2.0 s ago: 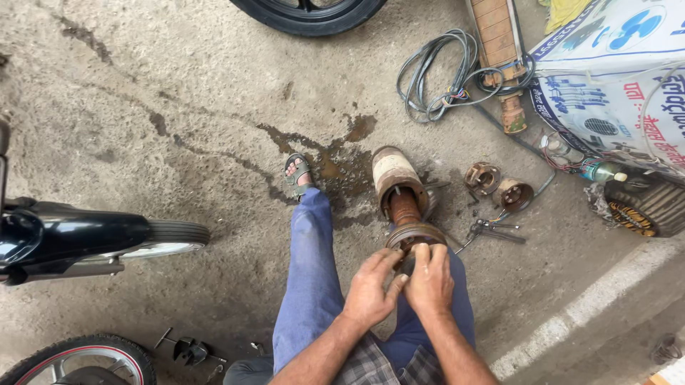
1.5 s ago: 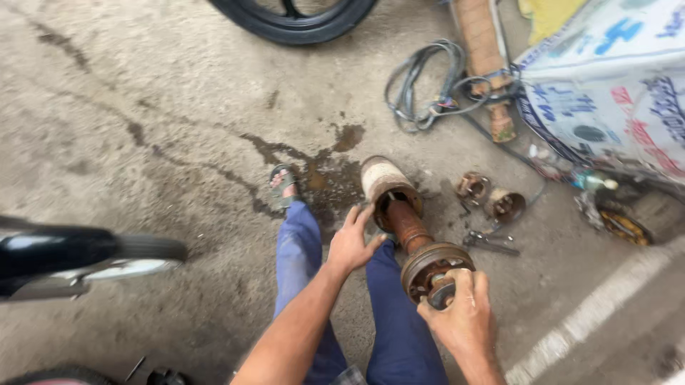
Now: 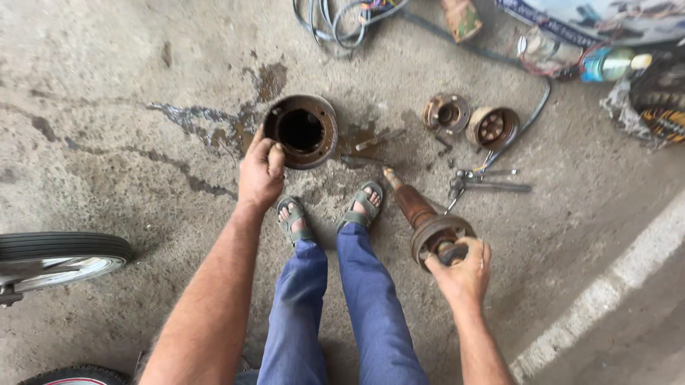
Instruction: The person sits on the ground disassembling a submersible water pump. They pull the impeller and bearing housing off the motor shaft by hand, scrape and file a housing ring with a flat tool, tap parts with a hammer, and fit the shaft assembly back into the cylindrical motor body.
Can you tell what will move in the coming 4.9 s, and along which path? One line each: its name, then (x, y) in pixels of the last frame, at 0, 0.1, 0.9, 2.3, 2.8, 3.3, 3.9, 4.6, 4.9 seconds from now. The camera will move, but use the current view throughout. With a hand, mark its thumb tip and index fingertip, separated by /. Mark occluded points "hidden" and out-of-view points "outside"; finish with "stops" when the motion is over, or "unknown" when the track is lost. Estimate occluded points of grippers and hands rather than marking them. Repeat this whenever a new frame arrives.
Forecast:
rusty rotor shaft with bearing housing: (423, 216) (422, 216) (431, 210) (476, 202) (417, 208) stops
cylindrical motor body with pale label: (300, 132) (299, 132) (307, 139) hidden (303, 138) (299, 139) (308, 138) (331, 122) (337, 145)
left hand: (282, 138)/(283, 139) (281, 140)/(283, 143) (282, 148)/(287, 154) unknown
right hand: (431, 255)/(461, 241) (436, 252)/(467, 240) (541, 222)/(535, 226) (507, 227)/(500, 238) unknown

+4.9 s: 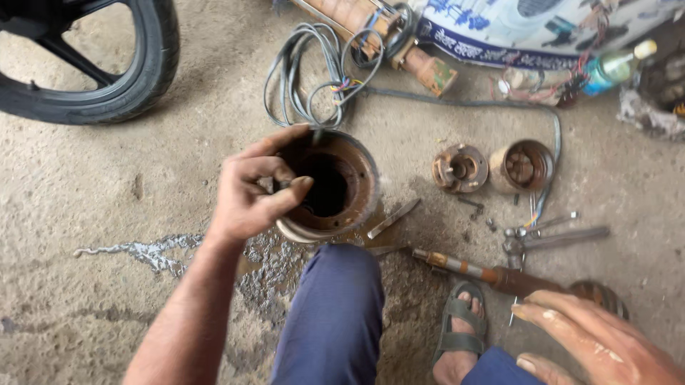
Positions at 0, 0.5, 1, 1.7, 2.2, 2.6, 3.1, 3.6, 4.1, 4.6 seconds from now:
cylindrical motor body with pale label: (324, 190) (269, 223) (292, 230) (279, 243) (282, 236) (284, 236) (289, 234) (358, 204) (417, 208) (398, 210)
narrow flat steel chisel: (394, 218) (394, 218) (394, 218) (390, 234) (417, 190) (430, 159) stops
flat steel scraper file: (385, 249) (385, 249) (385, 249) (385, 249) (385, 249) (374, 256) (425, 198) (471, 200) stops
left hand: (304, 184)/(288, 190) (235, 213)/(224, 217) (267, 222)/(250, 225) (241, 233)/(232, 239) (240, 235)/(235, 238) (240, 235)/(235, 238) (251, 227)/(244, 231) (337, 199)/(326, 201) (427, 187)/(416, 176) (508, 207)/(506, 192)
right hand: (529, 362)/(522, 311) (534, 380)/(532, 324) (474, 294)/(473, 275) (400, 229)/(392, 224) (421, 194)/(423, 191) (386, 253)/(377, 250) (432, 210)/(440, 197) (489, 280)/(487, 260) (481, 312)/(483, 293) (486, 328)/(490, 313)

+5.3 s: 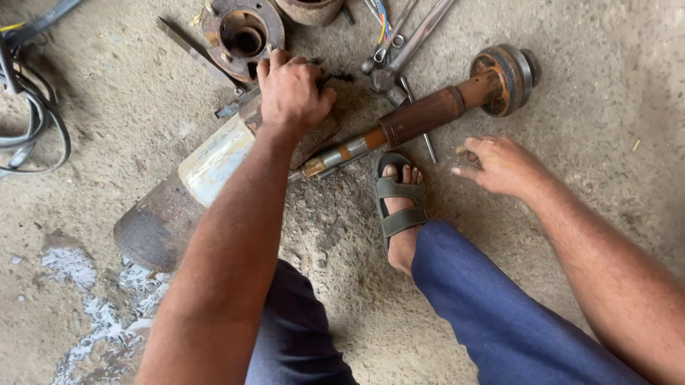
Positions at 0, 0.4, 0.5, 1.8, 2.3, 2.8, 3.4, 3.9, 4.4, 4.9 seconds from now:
rusty rotor shaft with bearing housing: (423, 115) (423, 115) (423, 115) (422, 112) (430, 118) (403, 153) (276, 310) (263, 236) (267, 237) (264, 269)
left hand: (339, 88)/(322, 67) (346, 78)/(321, 38) (337, 90)/(322, 46) (277, 167)/(244, 112) (279, 165)/(248, 113) (269, 150)/(246, 102) (352, 255)/(307, 164) (340, 238)/(291, 132) (347, 233)/(293, 135) (341, 246)/(276, 161)
right hand: (456, 172)/(462, 152) (491, 174)/(500, 155) (498, 170)/(508, 150) (508, 31)/(503, 48) (508, 61)/(514, 58) unknown

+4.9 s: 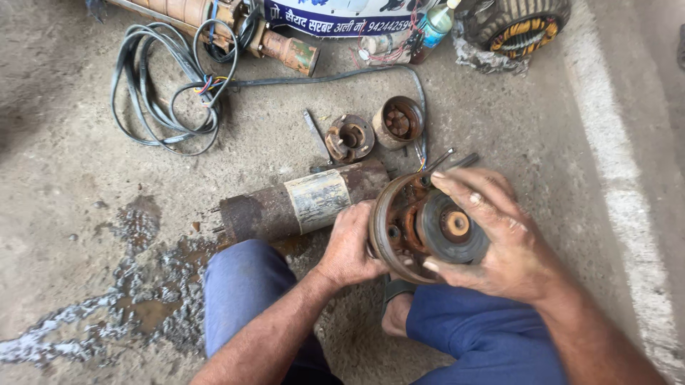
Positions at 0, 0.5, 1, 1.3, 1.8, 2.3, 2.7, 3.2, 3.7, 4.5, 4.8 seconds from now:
rusty rotor shaft with bearing housing: (412, 228) (430, 230) (422, 245) (420, 251) (418, 238) (435, 227) (394, 224) (403, 238) (312, 265) (393, 284) (413, 250)
ball-peen hammer: (458, 165) (458, 165) (458, 165) (458, 165) (458, 165) (458, 165) (458, 165) (458, 165) (458, 165) (435, 181) (435, 210)
left hand: (403, 262)/(385, 203) (407, 257)/(387, 202) (404, 261)/(384, 214) (406, 262)/(393, 218) (404, 264)/(387, 209) (393, 251)/(395, 159) (402, 272)/(406, 186) (426, 280)/(397, 197) (254, 309)/(241, 268) (432, 282)/(353, 280) (453, 257)/(368, 238)
right hand: (430, 264)/(439, 179) (454, 272)/(486, 180) (441, 294)/(466, 198) (426, 269)/(469, 203) (423, 278)/(462, 186) (466, 283)/(452, 185) (556, 182)/(533, 165) (515, 185)/(511, 174) (434, 202)/(434, 188) (418, 184)/(413, 178) (414, 219)/(418, 223)

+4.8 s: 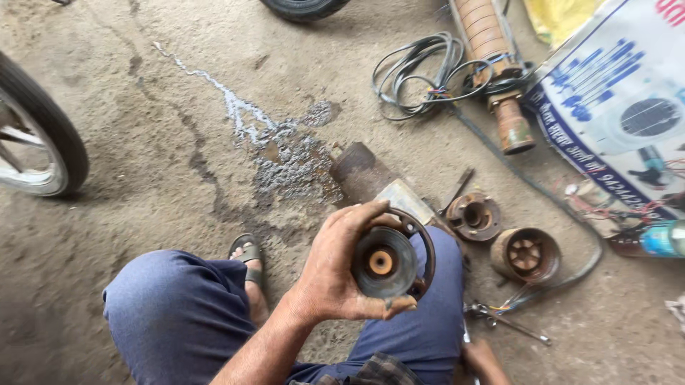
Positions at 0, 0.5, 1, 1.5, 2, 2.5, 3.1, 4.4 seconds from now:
rusty rotor shaft with bearing housing: (392, 255) (413, 258) (417, 255) (408, 234) (375, 225) (371, 238) (347, 252) (340, 242)
flat steel scraper file: (441, 227) (441, 227) (441, 227) (441, 227) (441, 227) (441, 227) (441, 227) (442, 196)
ball-peen hammer: (468, 348) (496, 349) (472, 344) (474, 338) (455, 375) (455, 375) (455, 375) hidden
left hand: (407, 305)/(380, 205) (422, 313)/(414, 214) (426, 311)/(432, 219) (417, 275)/(407, 197) (380, 255)/(368, 178) (348, 269)/(339, 188) (294, 281)/(286, 224) (290, 274)/(279, 253)
right hand: (446, 336)/(446, 345) (478, 342)/(484, 348) (442, 308)/(448, 308) (464, 323)/(474, 316) (493, 316)/(501, 312) (467, 340)/(471, 346) (462, 300)/(468, 303) (426, 190)/(442, 193)

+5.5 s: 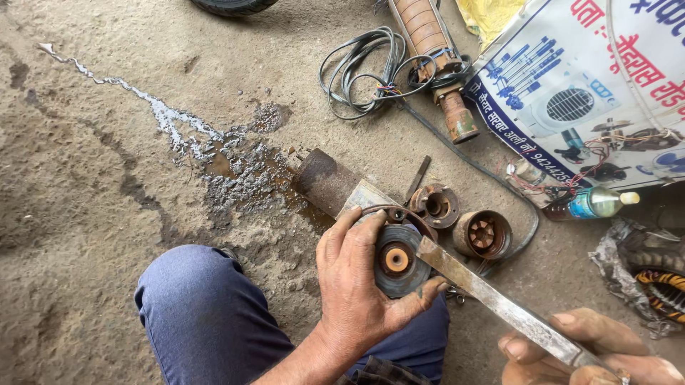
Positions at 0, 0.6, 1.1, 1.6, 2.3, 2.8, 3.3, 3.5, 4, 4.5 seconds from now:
rusty rotor shaft with bearing housing: (394, 251) (416, 255) (423, 255) (425, 262) (424, 264) (424, 264) (422, 265) (425, 265) (425, 266) (427, 259)
flat steel scraper file: (508, 310) (471, 294) (505, 310) (480, 308) (469, 314) (473, 310) (469, 306) (468, 309) (468, 294) (478, 284)
left hand: (441, 284)/(384, 215) (441, 302)/(410, 220) (456, 301)/(410, 222) (457, 304)/(415, 232) (449, 304)/(417, 238) (455, 304)/(414, 238) (455, 306)/(410, 236) (455, 305)/(417, 236) (453, 301)/(418, 233) (436, 302)/(430, 228)
right hand: (557, 345)/(569, 326) (488, 342)/(491, 292) (502, 357)/(505, 298) (502, 383)/(480, 314) (478, 370)/(465, 320) (480, 363)/(465, 316) (478, 357)/(462, 312) (481, 360)/(465, 311) (485, 344)/(466, 297) (483, 334)/(468, 286)

